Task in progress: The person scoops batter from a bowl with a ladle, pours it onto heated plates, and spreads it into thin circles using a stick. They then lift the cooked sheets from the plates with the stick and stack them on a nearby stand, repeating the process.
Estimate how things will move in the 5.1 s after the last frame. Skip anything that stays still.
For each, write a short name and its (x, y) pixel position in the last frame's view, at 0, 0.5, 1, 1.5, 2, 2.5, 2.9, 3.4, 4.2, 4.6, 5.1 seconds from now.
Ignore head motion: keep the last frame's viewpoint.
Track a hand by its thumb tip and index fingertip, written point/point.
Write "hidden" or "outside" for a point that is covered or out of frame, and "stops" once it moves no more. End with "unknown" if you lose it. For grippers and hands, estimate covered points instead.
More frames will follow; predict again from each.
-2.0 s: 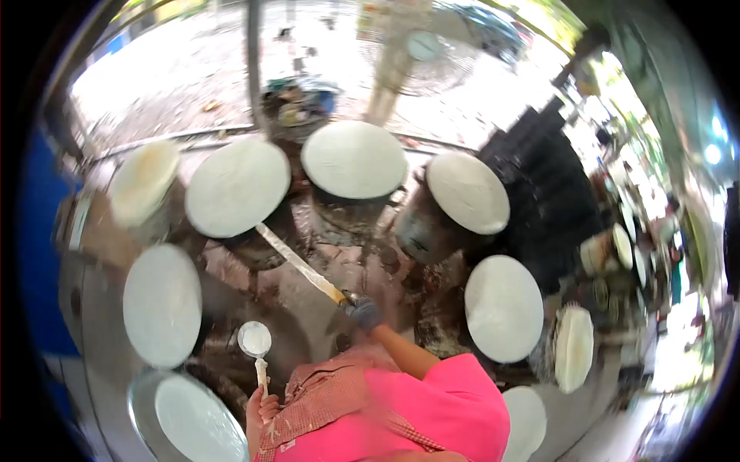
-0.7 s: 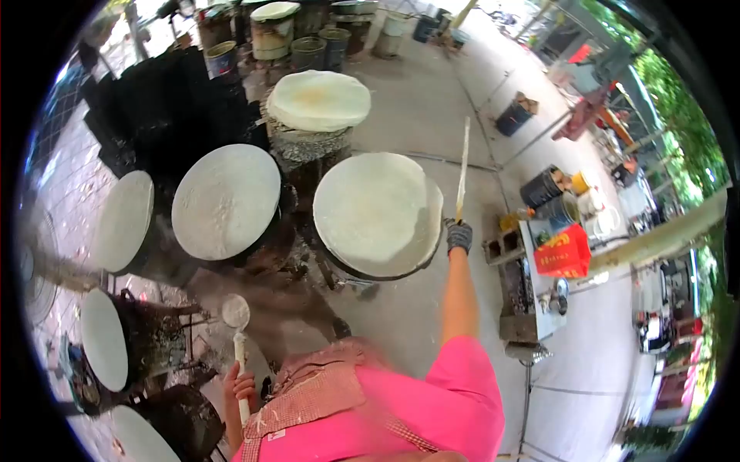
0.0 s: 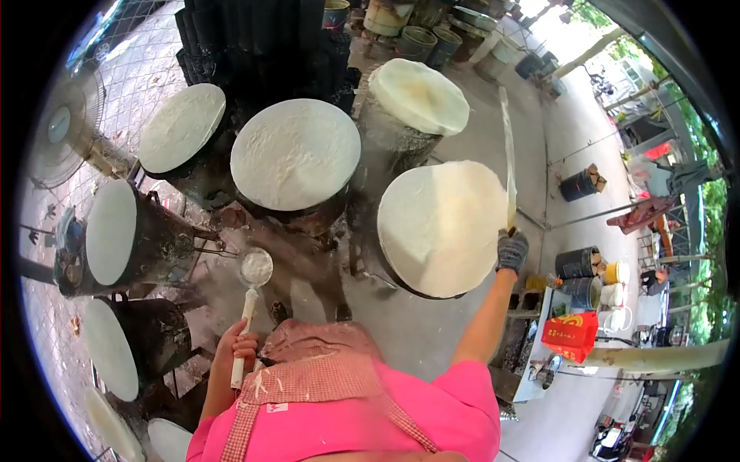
metal ladle with white handle: (250, 300) (191, 278) (202, 258) (223, 228) (205, 256) (217, 389) outside outside hidden outside (338, 444)
long flat wooden spreading stick: (510, 162) (467, 50) (462, 3) (366, 81) (370, 82) (187, 232) (249, 457) outside outside outside (383, 393)
thin round cooked sheet: (445, 228) (431, 170) (477, 104) (423, 89) (420, 96) stops
left hand: (241, 319)/(238, 338) (187, 295)/(180, 310) (198, 276)/(194, 291) (215, 252)/(212, 267) (202, 279)/(201, 294) (228, 391)/(239, 397) outside outside unknown
right hand: (503, 230)/(512, 236) (497, 123)/(516, 128) (506, 48)/(517, 48) (414, 97)/(417, 95) (402, 114)/(411, 112) (248, 214)/(246, 213) (241, 420)/(236, 409) outside outside outside (439, 387)/(436, 378)

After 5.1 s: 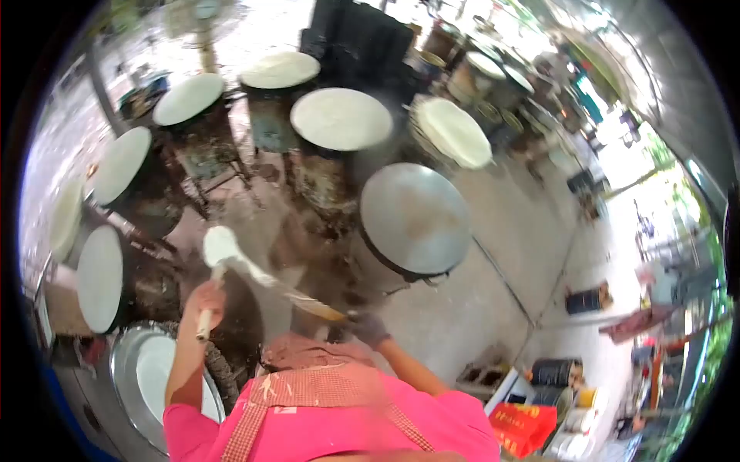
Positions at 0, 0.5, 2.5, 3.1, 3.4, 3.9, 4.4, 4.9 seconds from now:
metal ladle with white handle: (217, 271) (436, 199) (340, 198) (316, 207) (314, 209) (299, 221) (285, 234) (262, 231)
long flat wooden spreading stick: (289, 293) (455, 237) (458, 236) (441, 214) (410, 212) (411, 227) (419, 231) (436, 293)
left hand: (212, 280)/(209, 287) (424, 214)/(427, 200) (313, 222)/(322, 202) (298, 240)/(299, 220) (298, 245)/(298, 223) (287, 258)/(285, 235) (279, 273)/(274, 247) (246, 265)/(249, 243)
right hand: (342, 326)/(345, 321) (448, 295)/(456, 288) (451, 260)/(449, 257) (455, 242)/(452, 237) (434, 254)/(430, 247) (451, 261)/(446, 249) (462, 253)/(457, 253) (476, 315)/(473, 312)

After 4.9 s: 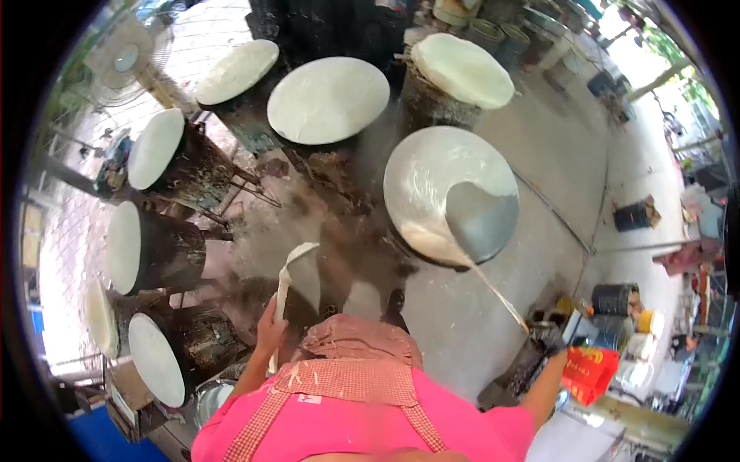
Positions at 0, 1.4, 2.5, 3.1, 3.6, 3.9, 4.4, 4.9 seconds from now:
metal ladle with white handle: (283, 281) (283, 297) (299, 291) (301, 272) (391, 207) (383, 231) (281, 270) (248, 316)
long flat wooden spreading stick: (491, 286) (465, 246) (502, 235) (472, 223) (498, 247) (438, 251) (381, 219) (353, 268)
left hand: (281, 325)/(274, 299) (268, 335)/(282, 324) (292, 323)/(294, 307) (294, 293)/(283, 300) (396, 239)/(394, 226) (383, 251)/(382, 248) (277, 284)/(285, 279) (246, 334)/(254, 326)
right hand: (538, 307)/(534, 302) (456, 283)/(461, 287) (483, 272)/(482, 270) (485, 260)/(488, 261) (482, 299)/(483, 310) (435, 305)/(443, 301) (381, 299)/(396, 286) (381, 271)/(385, 264)

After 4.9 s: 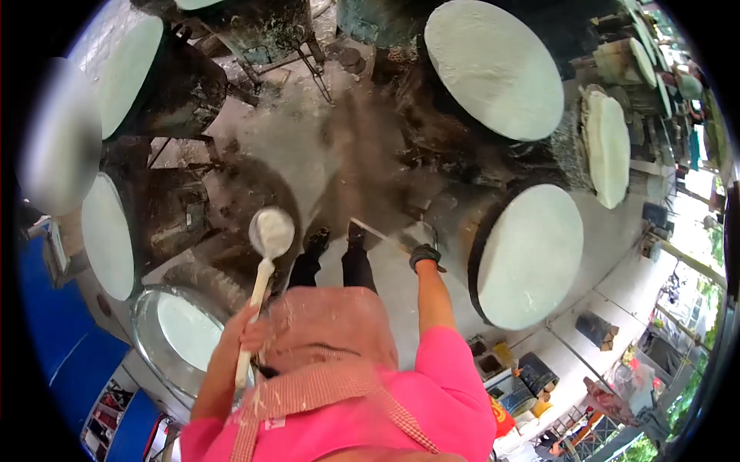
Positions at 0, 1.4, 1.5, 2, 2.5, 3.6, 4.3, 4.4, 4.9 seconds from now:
metal ladle with white handle: (262, 277) (226, 214) (217, 203) (163, 135) (126, 164) (123, 132) (104, 278) (103, 276) (91, 257)
long flat wooden spreading stick: (384, 237) (322, 148) (321, 124) outside (136, 13) hidden hidden hidden hidden
thin round cooked sheet: outside outside outside outside outside hidden hidden hidden (49, 161)
left hand: (254, 305)/(266, 294) (223, 252)/(229, 242) (218, 228)/(220, 225) (162, 152)/(170, 149) (128, 185)/(131, 181) (125, 149)/(126, 144) (110, 281)/(113, 281) (107, 276)/(111, 275) (96, 256)/(95, 254)
right hand: (412, 261)/(418, 255) (371, 184)/(377, 192) (370, 161)/(376, 157) (326, 20)/(332, 20) (160, 14)/outside unknown

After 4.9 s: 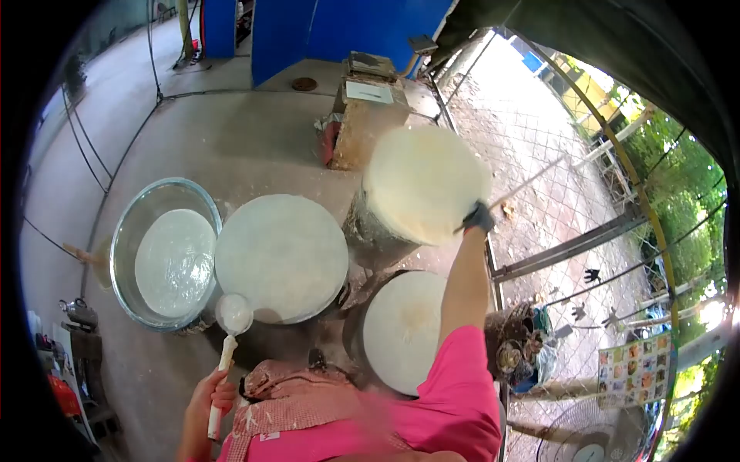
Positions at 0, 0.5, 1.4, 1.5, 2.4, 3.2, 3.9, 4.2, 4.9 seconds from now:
metal ladle with white handle: (229, 346) (242, 347) (239, 341) (234, 339) (161, 308) hidden (276, 420) outside (510, 442)
long flat wooden spreading stick: (526, 182) (457, 220) (469, 200) (468, 201) (177, 286) (83, 174) (303, 437) outside outside
left hand: (223, 371)/(225, 372) (236, 373)/(235, 385) (234, 367)/(244, 360) (228, 364)/(237, 359) (163, 306)/(165, 306) unknown
right hand: (480, 199)/(480, 204) (433, 245)/(433, 245) (438, 233)/(438, 234) (440, 236)/(439, 236) (196, 293)/(208, 288) (113, 249)/(122, 240) outside outside outside

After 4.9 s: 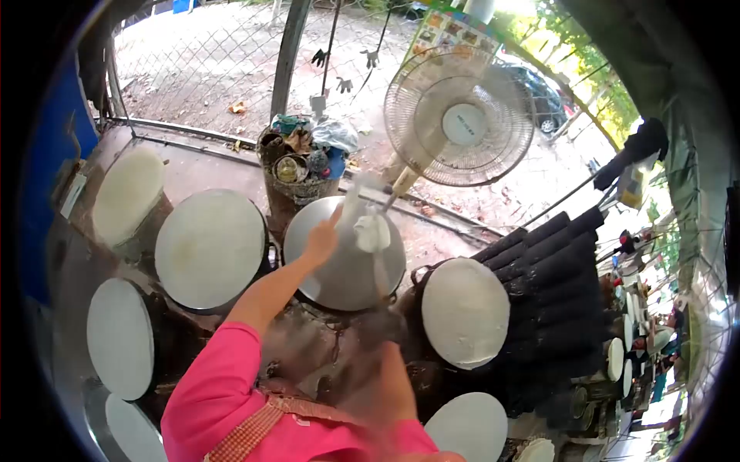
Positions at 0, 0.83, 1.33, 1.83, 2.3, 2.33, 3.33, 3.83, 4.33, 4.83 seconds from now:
metal ladle with white handle: (349, 206) (260, 276) (260, 284) (252, 321) (245, 332) (245, 332) (231, 358) (213, 361) (183, 375) (187, 381)
long flat wooden spreading stick: (379, 263) (372, 257) (344, 251) (380, 236) (369, 247) (368, 248) (344, 273) (390, 318) (325, 312) (358, 301)
left hand: (328, 233)/(335, 206) (243, 311)/(246, 286) (250, 324)/(247, 299) (254, 361)/(246, 333) (255, 373)/(242, 349) (254, 374)/(241, 350) (247, 396)/(230, 375) (220, 400)/(208, 375) (184, 413)/(179, 385) (187, 419)/(188, 398)
right hand: (387, 307)/(384, 303) (366, 293)/(373, 289) (368, 285)/(371, 281) (389, 268)/(386, 270) unknown

